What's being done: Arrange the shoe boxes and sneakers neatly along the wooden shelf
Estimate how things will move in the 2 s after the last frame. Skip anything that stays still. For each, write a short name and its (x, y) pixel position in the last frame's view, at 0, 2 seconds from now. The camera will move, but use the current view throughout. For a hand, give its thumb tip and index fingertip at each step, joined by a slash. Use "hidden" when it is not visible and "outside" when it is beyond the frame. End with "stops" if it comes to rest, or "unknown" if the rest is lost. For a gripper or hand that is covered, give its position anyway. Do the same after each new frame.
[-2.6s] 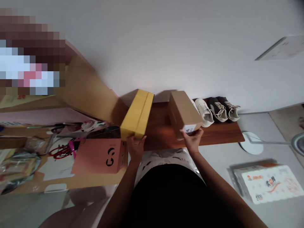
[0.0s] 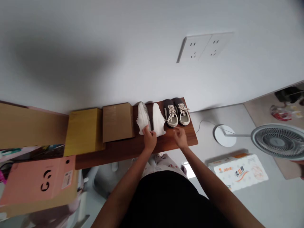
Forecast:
white sneaker: (143, 118) (130, 126)
left hand: (153, 132)/(151, 125) (104, 166)/(109, 160)
right hand: (174, 130)/(175, 127) (107, 158)/(108, 153)

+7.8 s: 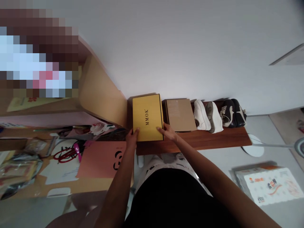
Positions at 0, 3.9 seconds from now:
left hand: (138, 128)/(136, 127) (177, 122)/(172, 120)

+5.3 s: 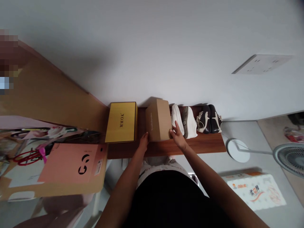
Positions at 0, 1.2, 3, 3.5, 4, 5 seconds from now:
left hand: (148, 131)/(150, 133) (144, 129)/(142, 128) (180, 131)/(175, 131) (182, 129)/(178, 128) (183, 130)/(182, 129) (180, 129)/(179, 129)
right hand: (170, 129)/(174, 121) (162, 127)/(162, 124) (190, 135)/(190, 133) (192, 134)/(191, 133) (187, 134)/(188, 132) (186, 131)/(184, 131)

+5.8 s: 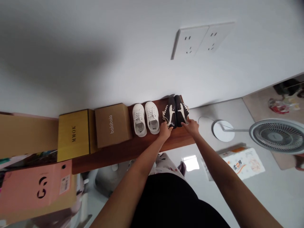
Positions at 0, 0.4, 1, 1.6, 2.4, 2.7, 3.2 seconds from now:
yellow shoe box: (76, 134) (76, 134) (76, 134) (76, 134) (76, 134) (76, 134) (65, 138)
left hand: (171, 129)/(168, 124) (173, 128)/(170, 127) (173, 125)/(173, 124) (173, 123)/(173, 124) (133, 157)/(136, 159) (78, 160)/(81, 160) (75, 162)/(72, 161)
right hand: (183, 123)/(186, 121) (181, 124)/(184, 124) (180, 125)/(182, 124) (179, 123)/(179, 123) (145, 157)/(144, 155) (121, 146)/(122, 148) (111, 149)/(119, 142)

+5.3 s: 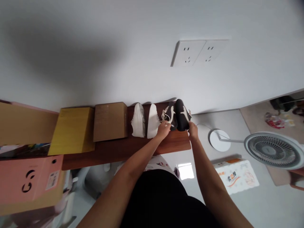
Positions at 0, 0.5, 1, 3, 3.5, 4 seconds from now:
yellow shoe box: (73, 130) (73, 130) (73, 130) (73, 132) (68, 132) (57, 133)
black sneaker with cream laces: (182, 115) (176, 114) stops
left hand: (169, 125)/(170, 125) (161, 137)/(160, 133) (96, 163)/(99, 157) (57, 138)/(73, 138) unknown
right hand: (189, 121)/(187, 126) (184, 120)/(182, 122) (143, 144)/(147, 140) unknown

